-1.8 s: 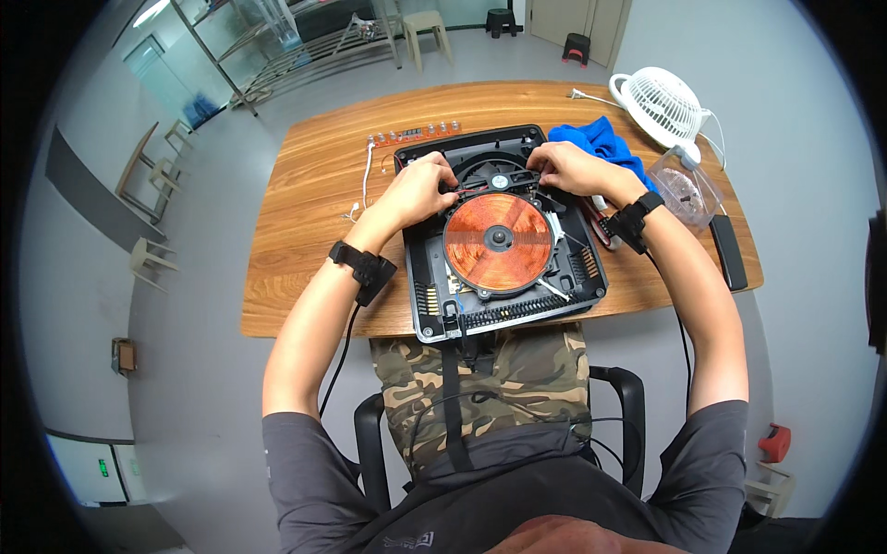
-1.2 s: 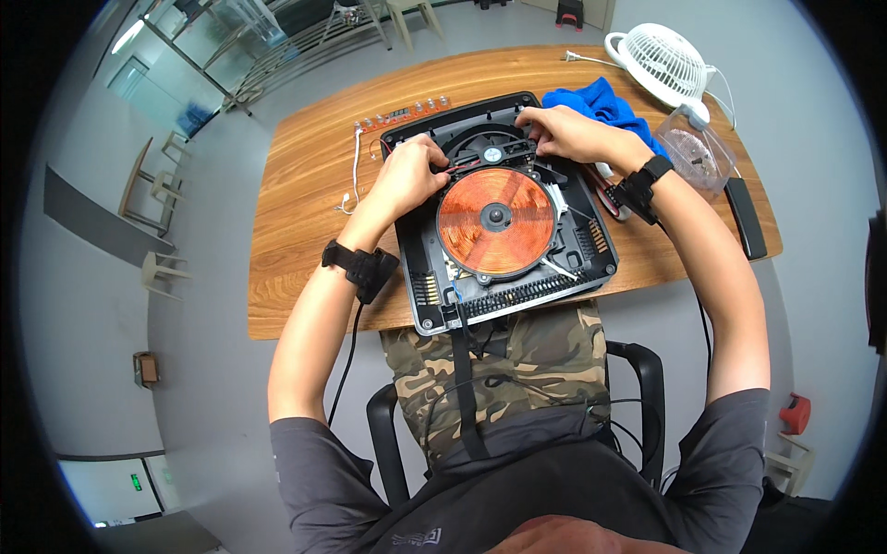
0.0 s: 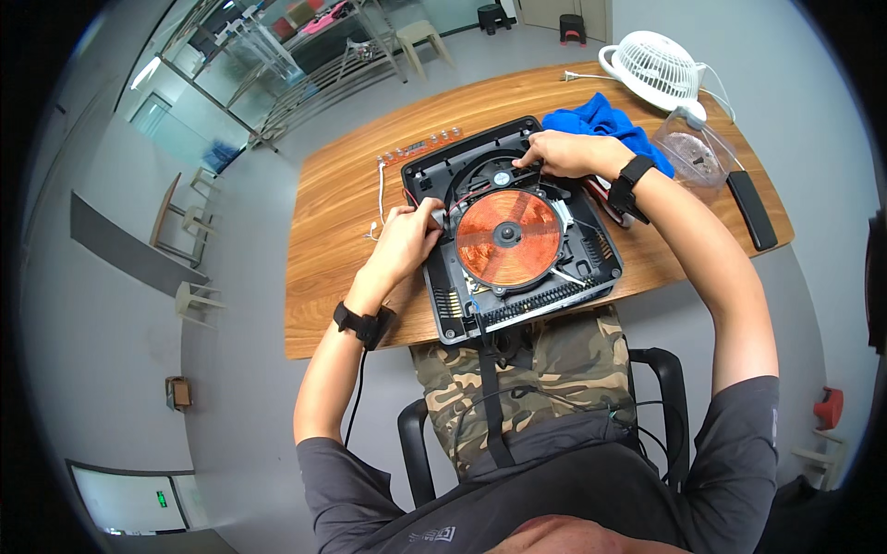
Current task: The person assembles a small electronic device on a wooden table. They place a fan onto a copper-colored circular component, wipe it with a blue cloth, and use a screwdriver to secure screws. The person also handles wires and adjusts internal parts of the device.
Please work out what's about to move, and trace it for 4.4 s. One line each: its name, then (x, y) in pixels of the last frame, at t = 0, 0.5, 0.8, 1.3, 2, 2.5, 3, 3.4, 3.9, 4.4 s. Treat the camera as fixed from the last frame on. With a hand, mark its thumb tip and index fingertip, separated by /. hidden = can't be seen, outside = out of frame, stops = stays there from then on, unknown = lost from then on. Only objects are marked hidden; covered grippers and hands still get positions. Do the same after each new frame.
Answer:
left hand: (436, 231)/(440, 212) (442, 255)/(443, 240) (444, 251)/(437, 234) (441, 248)/(431, 236) (446, 257)/(436, 238) (447, 263)/(438, 252) (445, 264)/(435, 257) (441, 257)/(434, 249) (439, 253)/(428, 251) (431, 243)/(421, 247)

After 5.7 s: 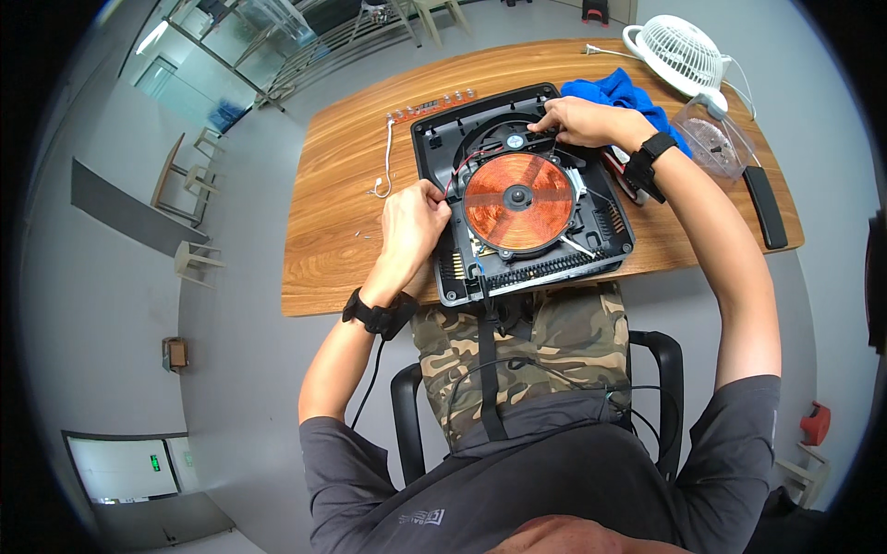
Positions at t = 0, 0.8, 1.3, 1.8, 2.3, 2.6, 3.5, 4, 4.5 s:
red and black fan wire: (452, 176) (455, 177) (452, 198) (450, 198) (452, 191) (454, 187) (453, 182) stops
left hand: (442, 203)/(437, 199) (459, 227)/(455, 222) (453, 261)/(467, 261) (448, 269)/(469, 269) (450, 256)/(471, 260) (450, 261)/(453, 255) (463, 228)/(457, 222) (457, 227)/(458, 221) (453, 229)/(455, 205)

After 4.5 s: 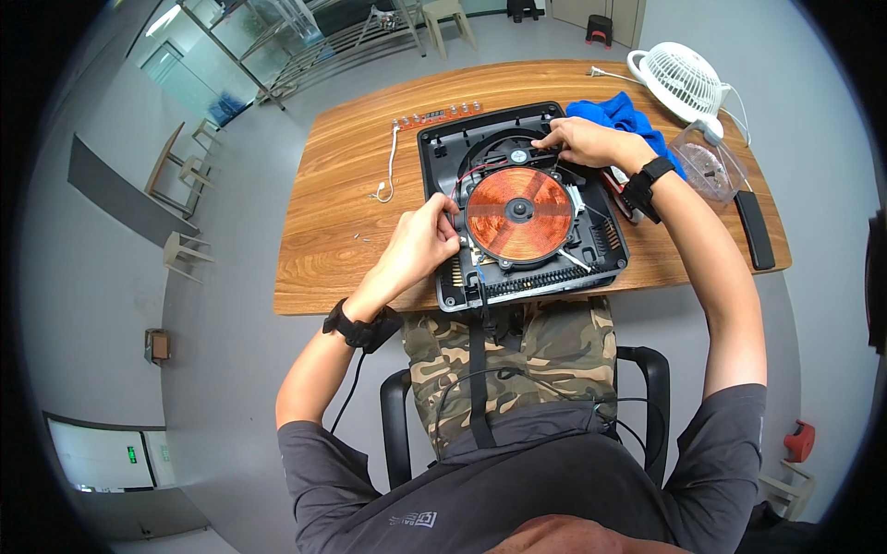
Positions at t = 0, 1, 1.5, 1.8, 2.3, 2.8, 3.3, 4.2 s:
red and black fan wire: (457, 187) (469, 172) (466, 172) (466, 173) (465, 174) (473, 170) (462, 176) (462, 178)
left hand: (453, 238)/(456, 214) (462, 237)/(472, 177) (461, 238)/(472, 176) (460, 237)/(474, 174) (460, 239)/(470, 173) (462, 239)/(464, 173) (459, 238)/(475, 170) (459, 239)/(472, 169)

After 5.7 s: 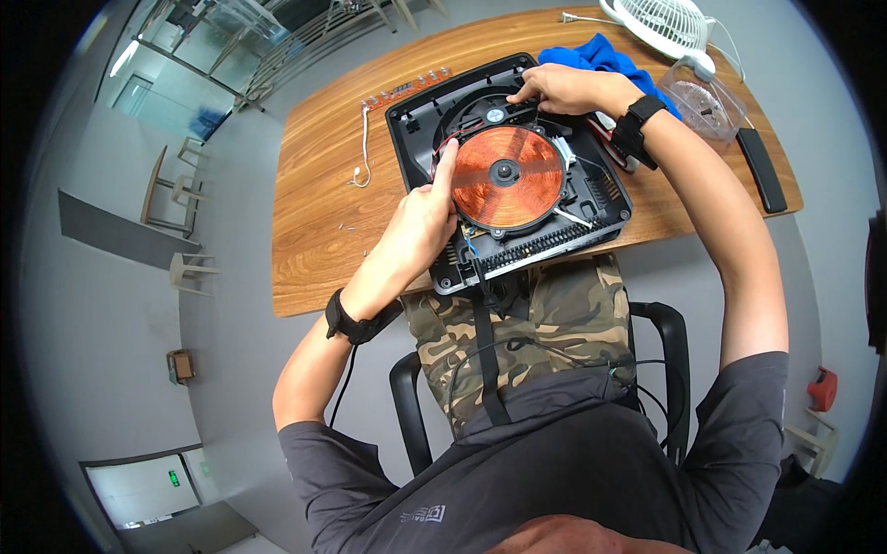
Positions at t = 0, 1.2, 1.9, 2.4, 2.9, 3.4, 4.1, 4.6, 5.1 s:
left hand: (447, 217)/(448, 142) (448, 216)/(448, 142) (449, 214)/(433, 165) (448, 216)/(452, 157) (445, 218)/(461, 161) (448, 218)/(444, 200) (441, 215)/(437, 209) stops

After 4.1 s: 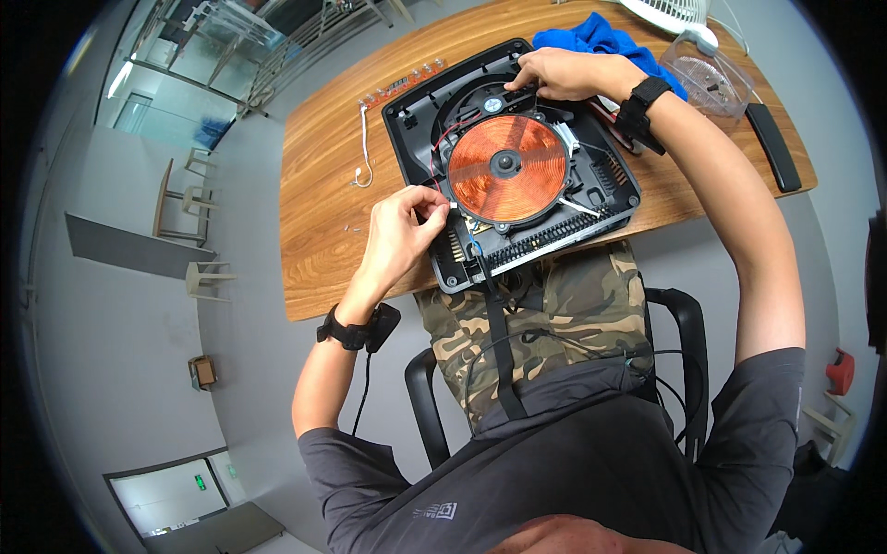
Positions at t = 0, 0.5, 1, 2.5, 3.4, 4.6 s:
red and black fan wire: (432, 155) (433, 155) (432, 156) (443, 175) stops
red and white handled screwdriver: hidden hidden hidden (612, 104) (630, 86) outside
left hand: (444, 211)/(440, 205) (441, 213)/(438, 207) (452, 215)/(444, 208) (379, 200)/(378, 198) (368, 243)/(374, 236) (371, 151)/(372, 149)
right hand: (541, 88)/(503, 86) (542, 87)/(506, 85) (542, 88)/(504, 84) (598, 86)/(589, 78) (645, 98)/(650, 80) outside

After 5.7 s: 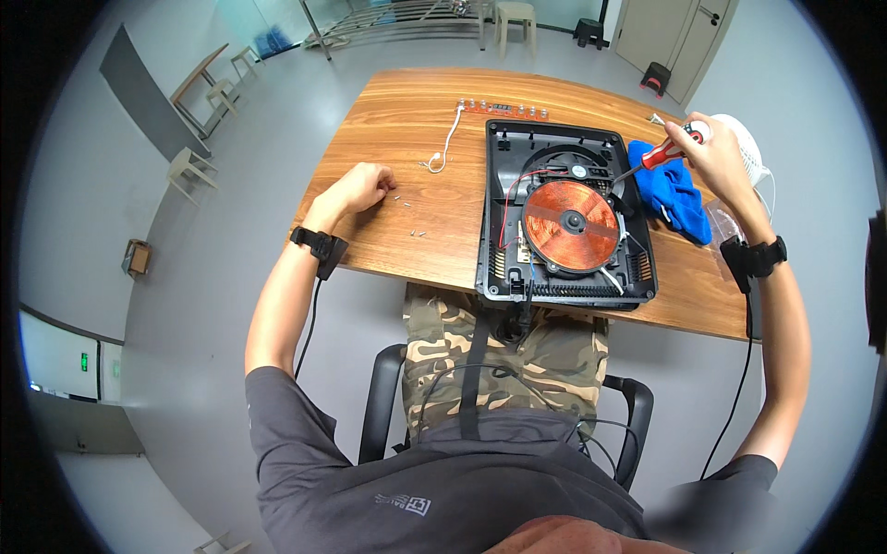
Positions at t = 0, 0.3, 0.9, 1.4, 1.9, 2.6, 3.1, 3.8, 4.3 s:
red and white handled screwdriver: (661, 154) (655, 151) (663, 156) (666, 148) (673, 147) (681, 152) (682, 149) (676, 136) (667, 141)
small silver screw: (424, 165) (424, 165) (424, 165) (424, 165) (424, 165) (428, 163) (423, 123) (612, 163) (620, 164)
left hand: (384, 191)/(391, 185) (396, 201)/(397, 193) (401, 199)/(401, 194) (392, 182)/(395, 178) (405, 167)/(412, 161) (426, 165)/(427, 160) (423, 124)/(413, 129) (597, 165)/(604, 162) (603, 170)/(620, 144)
right hand: (667, 127)/(682, 144) (661, 125)/(677, 142) (669, 128)/(684, 144) (675, 117)/(689, 136) (682, 119)/(696, 136) (688, 127)/(704, 139) (688, 124)/(700, 136) (677, 109)/(693, 127) (667, 116)/(681, 127)

